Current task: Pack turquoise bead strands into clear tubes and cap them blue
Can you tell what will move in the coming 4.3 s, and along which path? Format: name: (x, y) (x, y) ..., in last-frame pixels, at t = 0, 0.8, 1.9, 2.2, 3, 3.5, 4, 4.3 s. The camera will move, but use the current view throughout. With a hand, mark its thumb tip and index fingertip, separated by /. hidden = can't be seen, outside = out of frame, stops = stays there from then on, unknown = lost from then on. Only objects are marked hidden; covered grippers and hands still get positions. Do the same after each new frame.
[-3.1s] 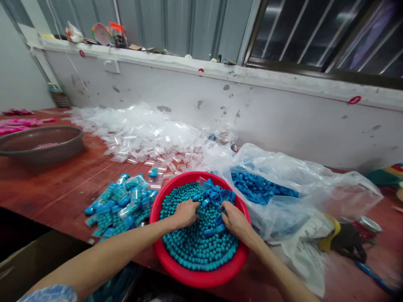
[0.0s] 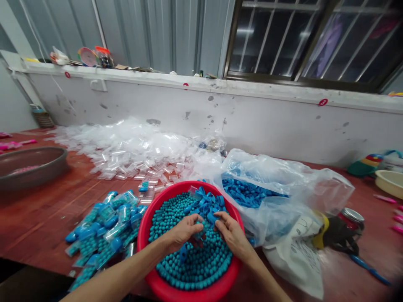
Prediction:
clear tube of turquoise beads: (199, 233) (195, 240) (193, 245) (194, 245) (194, 244) (193, 246) (194, 247) (195, 248)
blue tube cap: (212, 218) (199, 228) (198, 234) (200, 234) (199, 233) (198, 238) (197, 235) (196, 234)
left hand: (207, 226)/(204, 226) (203, 233)/(204, 223) (200, 240)/(203, 227) (201, 238)/(202, 223) (202, 236)/(202, 229) (198, 244)/(203, 230) (203, 249)/(208, 234) (200, 238)/(201, 231)
right hand: (215, 221)/(212, 217) (211, 237)/(198, 230) (205, 240)/(194, 235) (205, 237)/(197, 236) (210, 247)/(203, 230) (205, 242)/(204, 216) (193, 245)/(203, 214) (188, 276)/(195, 225)

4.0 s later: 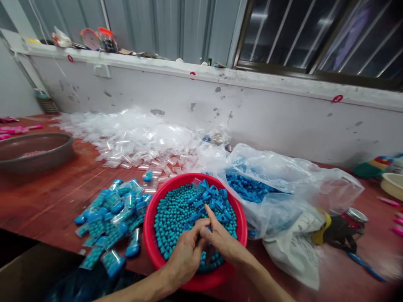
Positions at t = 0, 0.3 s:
left hand: (207, 238)/(213, 225) (205, 228)/(206, 221)
right hand: (199, 235)/(207, 206) (193, 262)/(199, 216)

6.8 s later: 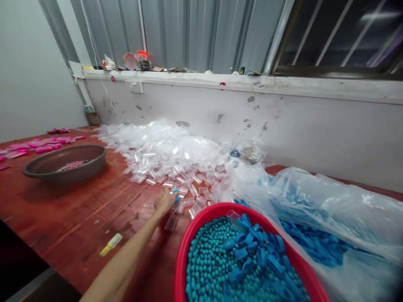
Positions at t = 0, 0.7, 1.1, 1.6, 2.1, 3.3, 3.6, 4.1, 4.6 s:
clear tube of turquoise beads: hidden hidden hidden (242, 232) (242, 232) hidden hidden (225, 278) (247, 281)

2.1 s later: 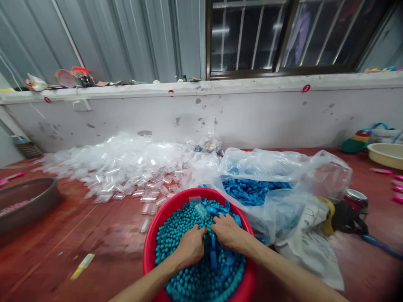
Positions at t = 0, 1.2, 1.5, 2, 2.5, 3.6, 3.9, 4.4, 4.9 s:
clear tube of turquoise beads: (201, 211) hidden hidden (187, 244) (200, 238) (187, 247) (180, 247) (182, 244) (182, 244)
blue tube cap: hidden hidden hidden hidden hidden hidden hidden (195, 229) (201, 241)
left hand: (201, 241)/(207, 236) (186, 225)/(192, 225) (181, 243)/(182, 240) (186, 252)/(189, 248) (204, 237)/(204, 233) (185, 242)/(188, 238) (181, 237)/(182, 237) (185, 240)/(184, 237) (185, 241)/(185, 236)
right hand: (218, 232)/(215, 233) (212, 233)/(209, 236) (211, 233)/(206, 229) (211, 232)/(207, 226) (213, 223)/(208, 216) (216, 228)/(214, 227) (214, 241)/(213, 248) (195, 227)/(196, 228) (200, 244)/(203, 249)

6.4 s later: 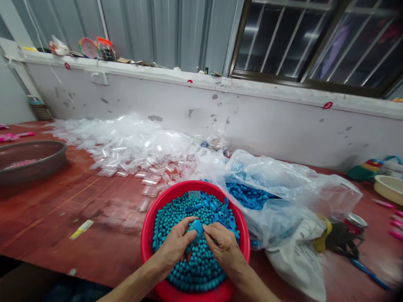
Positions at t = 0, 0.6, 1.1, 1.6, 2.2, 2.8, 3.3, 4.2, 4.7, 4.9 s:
clear tube of turquoise beads: (192, 236) (187, 245) hidden hidden (125, 227) (99, 253) stops
blue tube cap: (198, 227) (194, 234) hidden hidden (133, 223) (112, 243) stops
clear tube of turquoise beads: (194, 195) (194, 195) (194, 195) (194, 195) (194, 195) (194, 195) (197, 191) (201, 219) (197, 226) (198, 228)
right hand: (206, 232)/(201, 239) (203, 236)/(200, 223) unknown

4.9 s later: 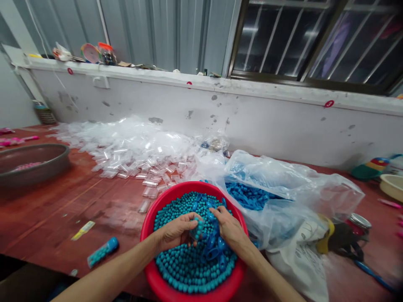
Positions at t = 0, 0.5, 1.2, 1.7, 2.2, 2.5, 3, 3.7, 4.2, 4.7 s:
clear tube of turquoise beads: (196, 229) (179, 230) (183, 232) (185, 234) (186, 234) (187, 235) (188, 235) (188, 237) (186, 236) (190, 239)
blue tube cap: hidden hidden (194, 217) (193, 220) (192, 224) (193, 226) (195, 227) (194, 229) (191, 224) (191, 226)
left hand: (199, 222)/(200, 222) (183, 223)/(185, 224) (189, 224)/(189, 224) (192, 226)/(193, 222) (194, 229)/(194, 222) (195, 230)/(195, 218) (196, 232)/(197, 220) (195, 230)/(196, 224) (195, 230)/(195, 215) (194, 229)/(198, 223)
right hand: (217, 218)/(208, 210) (201, 222)/(201, 225) (201, 222)/(193, 212) (201, 224)/(195, 216) (199, 231)/(193, 232) (200, 229)/(203, 245) (203, 232)/(209, 247) (202, 235)/(196, 234) (186, 261)/(191, 217) (183, 255)/(189, 220)

